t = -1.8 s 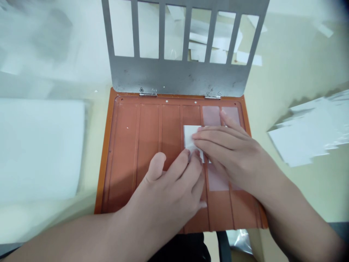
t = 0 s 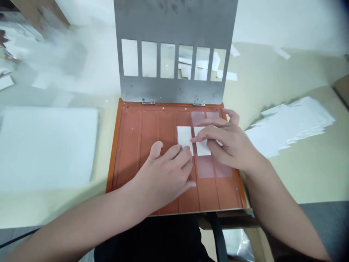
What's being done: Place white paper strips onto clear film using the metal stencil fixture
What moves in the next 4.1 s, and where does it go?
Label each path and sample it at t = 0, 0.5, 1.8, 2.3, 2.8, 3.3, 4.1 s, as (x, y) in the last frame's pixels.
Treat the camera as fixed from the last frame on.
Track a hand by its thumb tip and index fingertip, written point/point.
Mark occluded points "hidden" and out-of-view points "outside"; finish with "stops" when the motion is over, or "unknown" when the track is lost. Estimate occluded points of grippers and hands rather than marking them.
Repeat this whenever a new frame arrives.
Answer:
white paper strip with clear film: (185, 140) (186, 141) (267, 123) (278, 122) hidden hidden hidden
left hand: (195, 176)/(188, 157) (190, 173)/(185, 159) (188, 158)/(186, 160) (187, 156)/(187, 156) (190, 129)/(195, 126) (185, 129)/(193, 130) (182, 128)/(192, 131)
right hand: (211, 139)/(197, 144) (194, 133)/(188, 130) (268, 112)/(259, 109) (255, 120)/(251, 108) (207, 148)/(206, 128) (204, 156)/(211, 137) (205, 153)/(213, 139)

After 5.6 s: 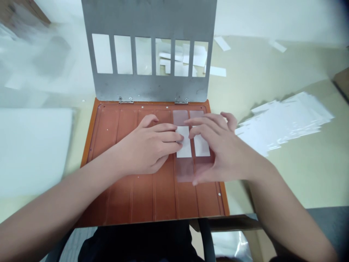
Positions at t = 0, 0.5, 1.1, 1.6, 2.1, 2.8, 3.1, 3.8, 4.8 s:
left hand: (168, 145)/(179, 151) (179, 169)/(177, 156) (183, 158)/(179, 153) (182, 149)/(177, 151) (179, 147)/(172, 143) (189, 180)/(188, 157) (190, 179)/(188, 157) (192, 180)/(187, 158) (188, 179)/(186, 160)
right hand: (187, 179)/(192, 141) (192, 161)/(188, 161) (192, 147)/(193, 151) (187, 143)/(191, 146) (188, 140)/(191, 145) (189, 138)/(191, 145) (189, 137)/(188, 141) (187, 136)/(186, 134) (191, 139)/(184, 143)

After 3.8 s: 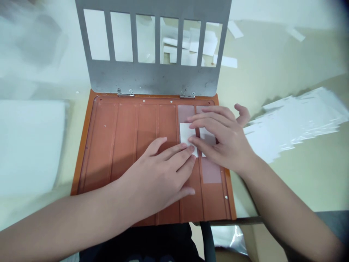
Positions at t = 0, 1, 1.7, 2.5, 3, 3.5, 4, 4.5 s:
white paper strip with clear film: (189, 140) (188, 141) (188, 140) (188, 140) (189, 140) (188, 140) (188, 140) (230, 136)
left hand: (199, 184)/(192, 159) (194, 181)/(191, 160) (195, 179)/(191, 159) (191, 185)/(190, 158) (190, 183)/(189, 158) (189, 181)/(191, 156) (189, 171)/(188, 158) (185, 158)/(182, 169)
right hand: (193, 134)/(192, 132) (198, 138)/(191, 143) (200, 140)/(189, 143) (199, 141)/(186, 146) (205, 141)/(188, 147) (211, 141)/(197, 148) (193, 138)/(191, 125) (231, 130)/(230, 124)

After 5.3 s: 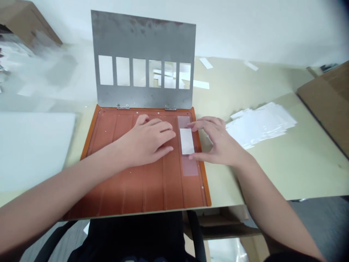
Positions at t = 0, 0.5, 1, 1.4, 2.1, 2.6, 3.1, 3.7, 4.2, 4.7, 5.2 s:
left hand: (172, 146)/(170, 141) (182, 151)/(183, 132) (182, 165)/(187, 147) (182, 172)/(186, 149) (187, 170)/(185, 149) (185, 170)/(184, 149) (183, 169)/(184, 150) (184, 169)/(182, 151) (184, 169)/(185, 149) (184, 169)/(183, 151) (191, 164)/(182, 153)
right hand: (188, 158)/(193, 134) (188, 159)/(198, 137) (194, 153)/(203, 137) (190, 172)/(196, 144) (196, 155)/(200, 159) (191, 162)/(198, 154) (189, 157)/(190, 156) (192, 154)/(193, 159) (194, 164)/(194, 167) (192, 172)/(198, 164) (191, 152)/(194, 154)

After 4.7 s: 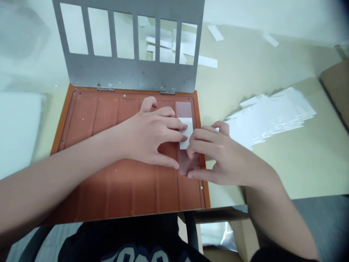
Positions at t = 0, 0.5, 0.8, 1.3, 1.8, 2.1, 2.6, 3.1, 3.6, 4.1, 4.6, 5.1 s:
left hand: (180, 167)/(179, 144) (188, 161)/(178, 147) (185, 142)/(176, 146) (180, 145)/(177, 143) (178, 147)/(185, 129) (183, 152)/(184, 143) (189, 188)/(189, 152) (192, 187)/(190, 152) (191, 181)/(190, 151) (189, 178)/(189, 151) stops
right hand: (188, 169)/(196, 161) (189, 147)/(192, 149) (193, 144)/(192, 144) (193, 132)/(192, 137) (192, 130)/(188, 136) (193, 130)/(190, 135) (192, 127)/(189, 131) (191, 126)/(188, 128) (194, 119)/(185, 108) (194, 113)/(191, 104) (196, 123)/(193, 124) (195, 132)/(187, 139)

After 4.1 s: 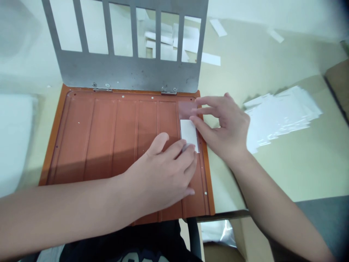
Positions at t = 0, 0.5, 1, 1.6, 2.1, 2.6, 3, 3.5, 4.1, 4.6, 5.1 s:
right hand: (198, 115)/(195, 105) (200, 126)/(197, 127) (199, 135)/(191, 142) (198, 135)/(191, 141) (197, 133)/(192, 137) (196, 134)/(193, 139) (197, 133)/(193, 139) (197, 133)/(193, 140) (197, 135)/(192, 141) (198, 134)/(192, 140) (210, 137)/(197, 147)

